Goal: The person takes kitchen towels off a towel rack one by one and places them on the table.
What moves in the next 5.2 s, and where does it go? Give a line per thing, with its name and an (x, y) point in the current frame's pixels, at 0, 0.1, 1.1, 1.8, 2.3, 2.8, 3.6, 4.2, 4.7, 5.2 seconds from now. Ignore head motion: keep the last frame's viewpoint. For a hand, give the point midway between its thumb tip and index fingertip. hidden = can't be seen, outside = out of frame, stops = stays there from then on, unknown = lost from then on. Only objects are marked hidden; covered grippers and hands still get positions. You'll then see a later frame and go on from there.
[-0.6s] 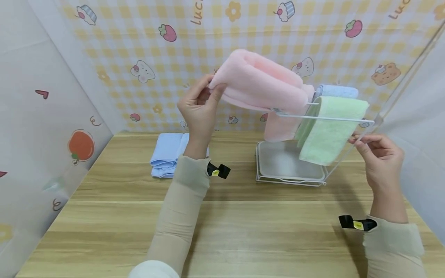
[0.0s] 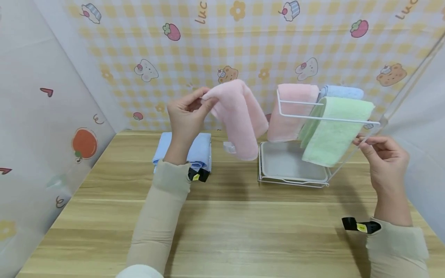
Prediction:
pink towel with white label: (239, 117) (238, 122) (225, 170) (226, 157) (227, 154) (225, 153) (227, 153) (225, 150) stops
left hand: (212, 93) (214, 99) (216, 146) (218, 133) (220, 129) (217, 130) (215, 133) (228, 117) (260, 96) (300, 89)

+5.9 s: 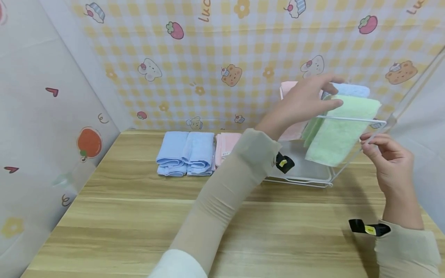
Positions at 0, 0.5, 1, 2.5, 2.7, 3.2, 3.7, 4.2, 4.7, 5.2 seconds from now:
light green towel: (339, 130) (339, 130) (339, 130) (335, 126) (337, 124) (340, 122) (343, 117) (341, 113) (337, 110) (328, 104)
left hand: (346, 90) (345, 99) (339, 103) (338, 97) (342, 97) (345, 94) (344, 93) (335, 94) (325, 96) (308, 94)

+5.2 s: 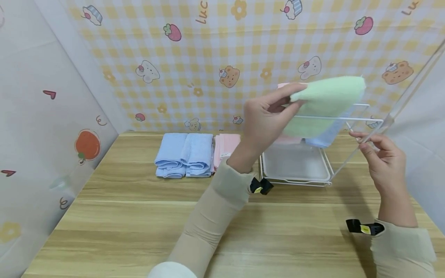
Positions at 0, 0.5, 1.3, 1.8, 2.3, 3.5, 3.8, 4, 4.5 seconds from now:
light green towel: (325, 104) (312, 102) (286, 106) (261, 110) (223, 135) (158, 191) (148, 207) (147, 212) (157, 195)
left hand: (304, 95) (282, 101) (253, 115) (228, 116) (196, 116) (134, 169) (128, 185) (128, 186) (144, 167)

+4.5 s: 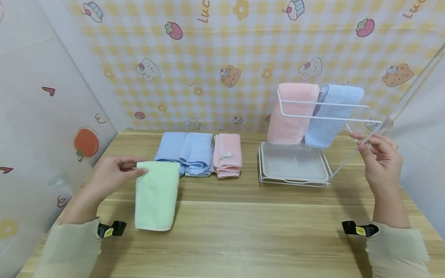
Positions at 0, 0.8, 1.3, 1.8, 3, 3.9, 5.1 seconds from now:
left hand: (143, 166) (154, 163) (158, 173) (155, 173) (157, 175) (166, 153) (265, 92)

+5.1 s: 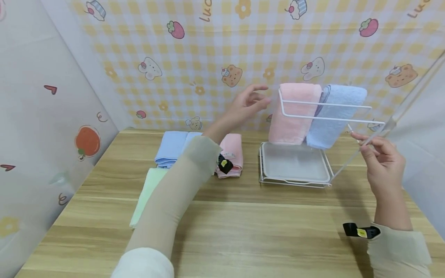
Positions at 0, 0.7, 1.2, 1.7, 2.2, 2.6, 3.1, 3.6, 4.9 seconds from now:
plain pink towel: (294, 114) (294, 113) (294, 110) (296, 106) (296, 107) (297, 99) (296, 85) (284, 72) (235, 75)
left hand: (267, 92) (291, 84) (291, 85) (293, 81) (291, 85) (294, 78) (290, 68) (269, 62) (221, 68)

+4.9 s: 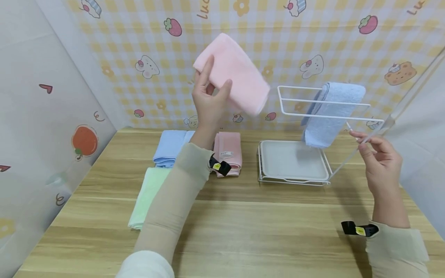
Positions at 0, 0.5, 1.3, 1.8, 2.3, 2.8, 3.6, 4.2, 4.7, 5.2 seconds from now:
plain pink towel: (233, 73) (212, 96) (193, 140) (186, 154) (194, 183) (191, 198) (189, 200) stops
left hand: (219, 66) (198, 85) (179, 126) (173, 145) (182, 166) (185, 177) (177, 184) (177, 186) (191, 161) (222, 131)

